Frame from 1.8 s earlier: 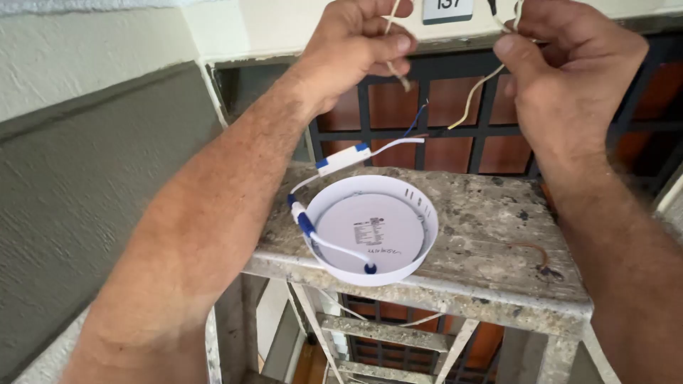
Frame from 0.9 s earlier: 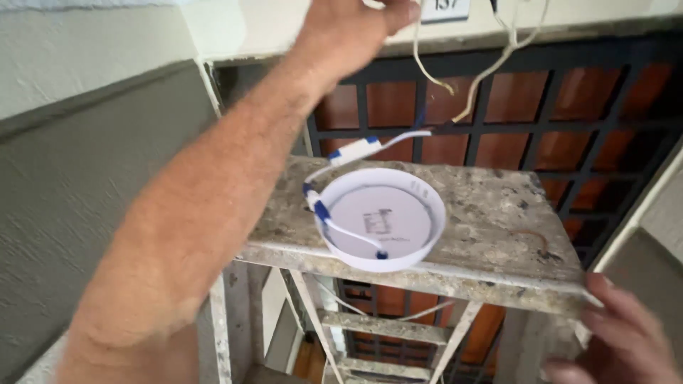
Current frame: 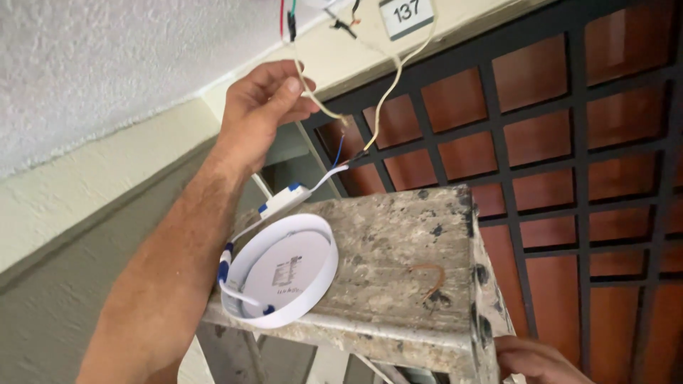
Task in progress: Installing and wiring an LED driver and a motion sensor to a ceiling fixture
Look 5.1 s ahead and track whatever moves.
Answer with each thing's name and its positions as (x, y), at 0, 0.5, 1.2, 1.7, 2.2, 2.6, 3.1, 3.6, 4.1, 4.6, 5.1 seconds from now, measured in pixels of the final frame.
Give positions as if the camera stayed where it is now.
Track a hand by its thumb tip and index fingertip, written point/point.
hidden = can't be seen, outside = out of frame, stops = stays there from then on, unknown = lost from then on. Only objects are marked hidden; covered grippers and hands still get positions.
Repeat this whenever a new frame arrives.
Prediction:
round white LED light fixture: (281, 270) (281, 270) (281, 270) (281, 270) (281, 270) (281, 270) (281, 270) (284, 279) (268, 295) (263, 297) (259, 306)
white and blue LED driver: (284, 199) (284, 199) (284, 199) (284, 199) (292, 204) (293, 211) (289, 213) (284, 224) (273, 227) (269, 228) (249, 242)
cream wire with bare end: (311, 94) (310, 128) (310, 128) (310, 128) (310, 128) hidden hidden hidden hidden hidden hidden
cream wire with black taped end: (383, 100) (383, 100) (383, 100) (383, 100) (386, 140) (390, 144) (399, 156) (411, 161) (379, 165) (412, 155) (388, 174)
left hand: (297, 85)/(302, 72) (306, 96)/(306, 76) (323, 110)/(323, 91) (322, 117)/(321, 117) (360, 179)/(367, 177) (380, 186)/(373, 185) (383, 187)/(377, 194) (377, 209)/(366, 212) (368, 198)/(362, 203) (366, 196)/(354, 202) (356, 208)/(330, 223)
right hand: outside/(505, 351) outside/(540, 354) (532, 334)/(530, 320) (546, 253)/(546, 237) (386, 171)/(378, 156) (391, 149)/(396, 174) (409, 175)/(412, 184) (434, 167)/(444, 164) (383, 185)/(386, 191) (434, 160)/(445, 172) (378, 204)/(370, 188)

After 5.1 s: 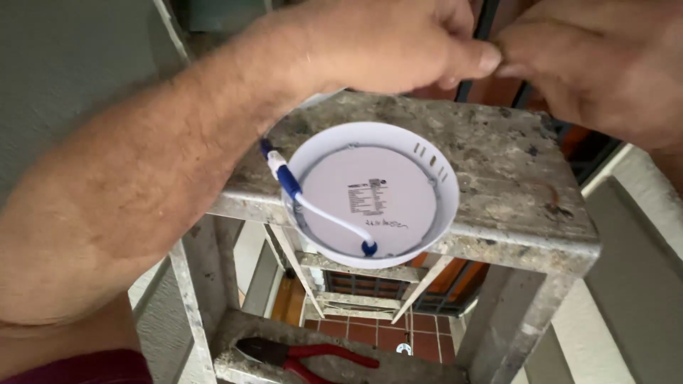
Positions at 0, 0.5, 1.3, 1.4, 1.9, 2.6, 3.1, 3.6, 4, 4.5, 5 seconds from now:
round white LED light fixture: (369, 194) (363, 198) (367, 204) (369, 220) (351, 256) (323, 315) (329, 320) (366, 332) (329, 353) (339, 286) (312, 300)
white and blue LED driver: (318, 99) hidden hidden hidden hidden (367, 137) (367, 137) (339, 201) hidden hidden hidden
cream wire with black taped end: (516, 35) (491, 54) (539, 25) (546, 9) hidden hidden outside (541, 24) hidden hidden hidden
left hand: (478, 73)/(437, 90) (475, 60)/(426, 83) (500, 50)/(483, 79) (510, 42)/(489, 72) unknown
right hand: (505, 73)/(492, 51) (503, 71)/(495, 50) (519, 53)/(517, 78) (515, 40)/(510, 78) (580, 35)/(595, 54) (568, 27)/(544, 52) (581, 29)/(605, 36) (651, 40)/(658, 47) (551, 73)/(525, 60) (519, 57)/(514, 44) (540, 48)/(502, 37)

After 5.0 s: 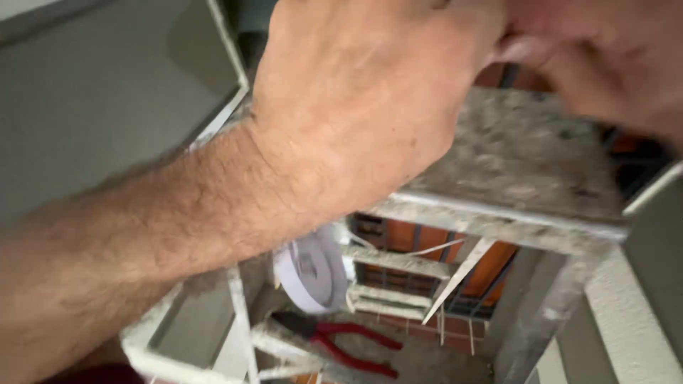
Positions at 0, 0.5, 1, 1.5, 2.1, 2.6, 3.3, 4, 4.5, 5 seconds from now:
round white LED light fixture: (309, 270) (407, 338) (411, 353) (410, 297) (387, 316) (397, 318) (426, 359) (416, 355) (393, 365) (402, 339)
white and blue LED driver: hidden hidden (528, 270) (513, 238) (525, 240) (511, 237) (518, 234) (507, 248) (473, 253) (570, 234)
cream wire with black taped end: hidden (553, 20) (664, 50) outside (614, 1) (619, 15) outside outside outside outside
left hand: (490, 64)/outside (527, 68)/(498, 128) (601, 98)/(602, 89) (647, 68)/(641, 81) (584, 81)/(550, 122) (584, 85)/(554, 101) (595, 29)/(595, 52) (575, 63)/(564, 73) (536, 84)/(531, 104) (585, 28)/(584, 28)
right hand: (505, 69)/(479, 60) (553, 44)/(540, 69) (669, 70)/(638, 68) (635, 125)/outside (651, 105)/(626, 113) (605, 93)/(587, 112) (679, 30)/(643, 28) (616, 63)/(604, 48) (626, 55)/outside (646, 18)/(639, 50)

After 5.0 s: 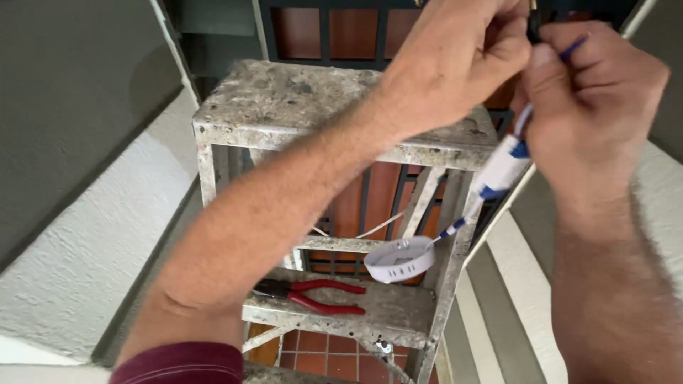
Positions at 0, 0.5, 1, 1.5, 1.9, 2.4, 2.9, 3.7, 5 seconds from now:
round white LED light fixture: (400, 259) (419, 295) (479, 299) (452, 242) (478, 280) (476, 235) (484, 302) (479, 299) (482, 260)
white and blue LED driver: (502, 167) (572, 188) (545, 180) (525, 175) (566, 167) (570, 160) (564, 183) (566, 192) (571, 188)
cream wire with black taped end: (534, 6) (529, 8) (525, 8) outside (563, 53) (566, 49) (569, 46) (552, 3) (572, 76)
left hand: (505, 42)/(505, 42) (549, 35)/(568, 14) (545, 78)/(542, 91) (554, 68)/(554, 77) (546, 34)/(529, 64) (597, 19)/(559, 23) unknown
right hand: (532, 40)/(530, 57) (566, 66)/(548, 82) (568, 77)/(562, 72) (561, 76)/(552, 60) (589, 57)/(584, 51) (576, 46)/(588, 83) (593, 61)/(579, 58) (579, 81)/(561, 91) (581, 88)/(568, 103)

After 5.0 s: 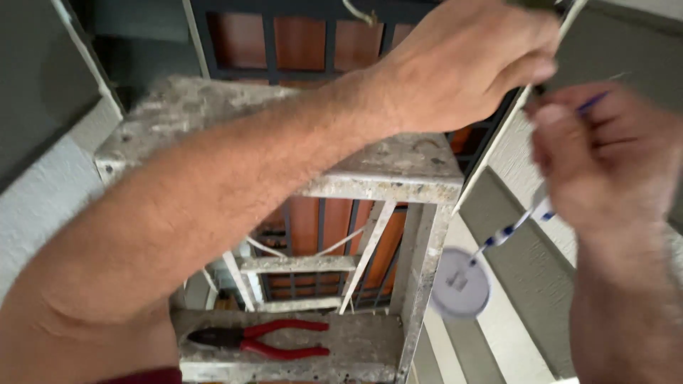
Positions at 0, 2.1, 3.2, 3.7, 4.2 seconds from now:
round white LED light fixture: (459, 283) (459, 300) (453, 268) (489, 263) (455, 260)
white and blue LED driver: (542, 204) (548, 219) hidden hidden hidden
cream wire with black taped end: (538, 90) (521, 104) (510, 106) hidden hidden
left hand: (548, 71)/(517, 75) (494, 108)/(526, 95) (502, 95)/(502, 104) (527, 89)/(538, 120) (499, 89)/(505, 92)
right hand: (546, 102)/(534, 117) (552, 121)/(531, 140) (534, 126)/(523, 161) (516, 129)/(553, 194) (534, 116)/(531, 170)

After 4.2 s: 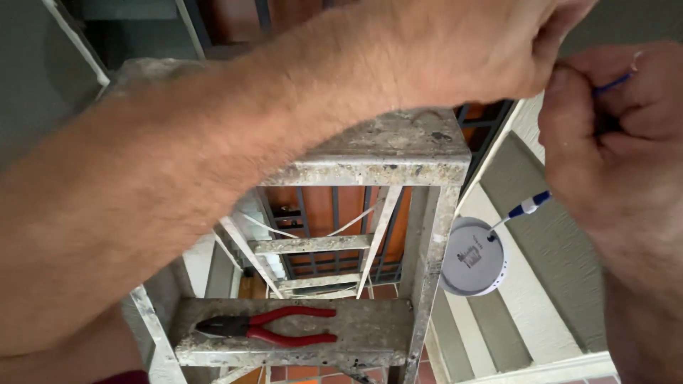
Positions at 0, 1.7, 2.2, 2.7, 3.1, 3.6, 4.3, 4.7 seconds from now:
round white LED light fixture: (472, 256) (471, 257) (541, 248) (517, 315) (444, 359) (422, 371) (399, 365) outside
white and blue LED driver: hidden hidden hidden hidden (434, 218) (399, 226) (348, 220) (321, 201)
left hand: (524, 36)/(533, 40) (253, 121)/(262, 118) (389, 34)/(391, 41) outside/(424, 14) (442, 63)/(467, 45) (420, 87)/(430, 45) (386, 88)/(413, 113) (356, 66)/(367, 85)
right hand: (573, 69)/(569, 142) (340, 108)/(358, 95) (571, 53)/(586, 70) (592, 77)/(576, 82) (475, 147)/(449, 109) (439, 40)/(435, 31) (458, 40)/(460, 68) (392, 18)/(395, 41)

